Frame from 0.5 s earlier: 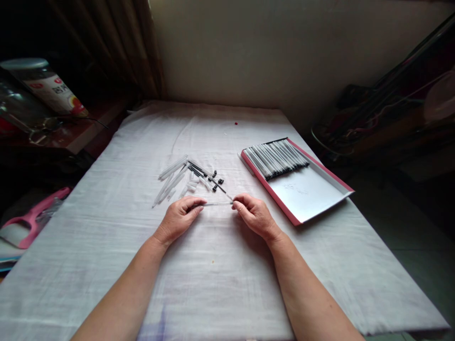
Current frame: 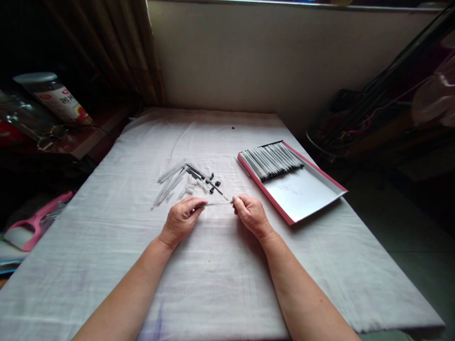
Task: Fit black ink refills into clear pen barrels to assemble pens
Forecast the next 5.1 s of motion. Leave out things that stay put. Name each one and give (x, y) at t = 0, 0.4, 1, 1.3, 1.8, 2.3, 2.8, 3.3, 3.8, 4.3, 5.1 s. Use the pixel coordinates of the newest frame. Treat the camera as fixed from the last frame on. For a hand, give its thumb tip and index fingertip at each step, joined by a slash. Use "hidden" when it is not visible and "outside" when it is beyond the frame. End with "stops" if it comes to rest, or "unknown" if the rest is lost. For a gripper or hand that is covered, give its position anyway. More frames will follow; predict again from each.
clear pen barrel with refill: (215, 204) (220, 203) (229, 200) (233, 199) (231, 205) (223, 207) (220, 211) (218, 210) (264, 162) (259, 161) hidden
left hand: (203, 207)/(208, 204) (208, 207)/(212, 204) (203, 199)/(210, 190) (202, 188)/(206, 188) (200, 207)/(203, 202) (203, 210)/(206, 206) (205, 211)/(208, 208) (204, 210)/(207, 207) (201, 205)/(204, 195) (201, 204)/(205, 197) (178, 188)/(184, 193)
right hand: (233, 197)/(235, 211) (238, 194)/(237, 207) (242, 201)/(240, 206) (247, 202)/(245, 204) (247, 204)/(246, 207) (241, 205)/(239, 209) (233, 215)/(227, 214) (230, 214)/(225, 215) (267, 165)/(264, 167) (262, 163)/(259, 163) (207, 176)/(207, 176)

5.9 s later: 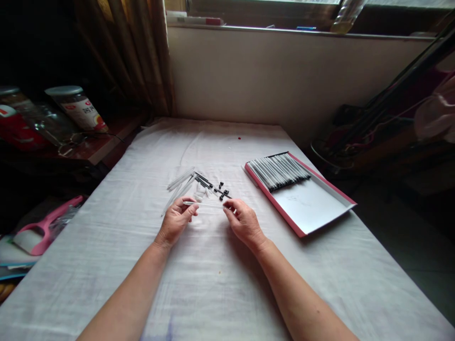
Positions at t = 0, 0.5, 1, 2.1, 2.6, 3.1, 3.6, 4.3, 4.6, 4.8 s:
clear pen barrel: (208, 201) (203, 199) (201, 199) (207, 200) (206, 200) (212, 203) (215, 204) (217, 207) stops
black ink refill: (227, 196) (227, 196) (233, 199) (251, 195) (257, 194) (240, 198) (218, 204) (219, 207) stops
small black pen end plug: hidden (233, 212) (233, 212) (233, 212) (233, 212) (233, 212) (233, 212) (242, 204) (238, 206) (236, 208)
right hand: (225, 209)/(222, 208) (247, 206)/(247, 201) (245, 206)/(245, 205) (273, 189)/(274, 192) (279, 188)/(281, 191) (261, 193)/(260, 195) (241, 206)/(236, 198) (243, 201)/(242, 204) (238, 206)/(237, 205) (237, 208)/(236, 205)

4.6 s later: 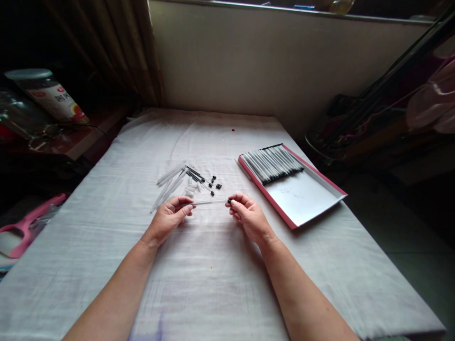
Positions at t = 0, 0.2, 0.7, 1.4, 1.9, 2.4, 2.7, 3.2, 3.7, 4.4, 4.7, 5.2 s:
clear pen barrel: (208, 203) (209, 203) (210, 206) (210, 207) (210, 206) (210, 205) (211, 206) (210, 206) (212, 208) (224, 193) (227, 191) (232, 190)
black ink refill: (210, 203) (210, 203) (211, 206) (211, 206) (211, 206) (211, 205) (211, 206) (211, 206) (212, 208) (224, 193) (227, 191) (232, 190)
left hand: (196, 206)/(192, 202) (196, 207)/(193, 203) (197, 210)/(195, 206) (197, 209)/(195, 205) (196, 209)/(195, 205) (197, 209)/(194, 205) (197, 209)/(194, 205) (196, 209)/(194, 205) (197, 212)/(196, 207) (192, 195)/(195, 188) (195, 186)/(201, 185) (200, 182)/(201, 181)
right hand: (229, 201)/(229, 199) (228, 203)/(228, 200) (230, 203)/(228, 210) (230, 202)/(229, 211) (230, 203)/(228, 207) (229, 207)/(228, 203) (229, 207)/(228, 205) (229, 207)/(228, 208) (229, 201)/(235, 220) (235, 199)/(231, 201) (239, 197)/(236, 199) (243, 196)/(239, 195)

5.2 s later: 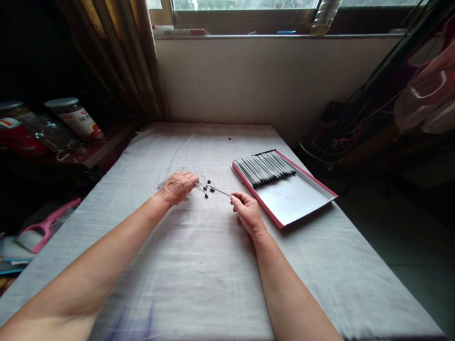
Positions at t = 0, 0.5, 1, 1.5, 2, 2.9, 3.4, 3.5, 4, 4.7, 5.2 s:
clear pen barrel: (222, 192) (217, 203) (209, 207) (206, 210) (206, 208) (263, 164) hidden hidden hidden hidden hidden
black ink refill: (222, 192) (217, 203) (209, 207) (206, 210) (206, 208) hidden hidden hidden hidden hidden hidden
clear pen barrel: hidden hidden hidden hidden hidden hidden hidden hidden hidden (180, 193) (182, 203)
left hand: (195, 186)/(197, 185) (191, 205)/(193, 203) (194, 209)/(197, 206) (194, 212)/(198, 210) (193, 207)/(196, 203) (192, 205)/(197, 203) (188, 199)/(193, 201) (185, 197)/(191, 201) (139, 186)/(146, 191) (171, 197)/(164, 184) (171, 196)/(177, 193)
right hand: (231, 197)/(229, 197) (227, 202)/(225, 204) (222, 206)/(218, 207) (216, 210)/(212, 212) (217, 207)/(214, 211) (265, 168)/(265, 167) (221, 174)/(219, 174) (213, 178)/(210, 179) (183, 181)/(179, 181) (194, 193)/(191, 192) (190, 208)/(189, 206)

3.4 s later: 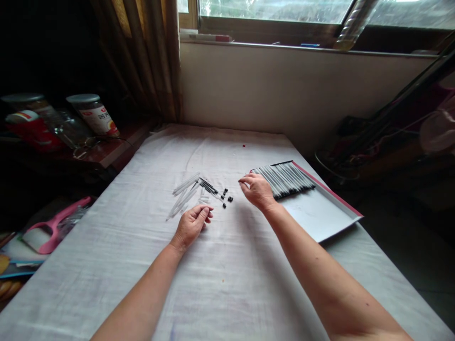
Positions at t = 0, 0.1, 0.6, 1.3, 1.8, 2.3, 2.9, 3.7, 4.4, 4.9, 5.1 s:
clear pen barrel: hidden hidden hidden (201, 201) (205, 213) (191, 201) (204, 209) (216, 217) (219, 217) (215, 211) (216, 211)
black ink refill: hidden hidden hidden hidden hidden (215, 194) (222, 188) (248, 207) (222, 216) (215, 211) (216, 211)
left hand: (212, 209)/(214, 210) (209, 207)/(212, 210) (160, 191)/(166, 196) (194, 206)/(189, 192) (198, 205)/(200, 201) (195, 205)/(197, 202) (206, 213)/(209, 205) (216, 222)/(217, 213) (218, 223)/(220, 214) (210, 218)/(212, 212) (210, 217)/(212, 212)
right hand: (242, 183)/(238, 183) (232, 187)/(229, 187) (200, 187)/(195, 186) (216, 202)/(212, 201) (212, 218)/(210, 216) (225, 201)/(225, 203) (236, 199)/(235, 200) (273, 196)/(271, 199) (234, 211)/(232, 209) (226, 206)/(222, 202) (226, 208)/(226, 207)

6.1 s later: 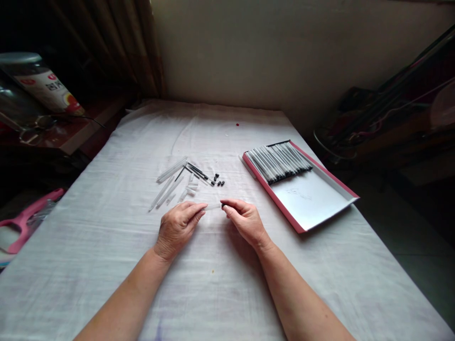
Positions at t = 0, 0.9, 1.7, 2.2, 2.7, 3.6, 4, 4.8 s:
small black pen end plug: (223, 206) (221, 207) (222, 209) (222, 209) (222, 208) (233, 202) (232, 202) hidden
left hand: (203, 213)/(208, 206) (204, 215)/(209, 207) (205, 215)/(209, 208) (205, 215)/(209, 208) (205, 215)/(209, 208) (198, 208)/(198, 210) (197, 209)/(197, 209) (201, 210)/(201, 207)
right hand: (224, 207)/(219, 201) (223, 209)/(218, 204) (223, 211)/(221, 211) (223, 210)/(222, 210) (224, 212)/(222, 209) (235, 202)/(233, 203) (233, 204)/(229, 201) (229, 207)/(227, 201)

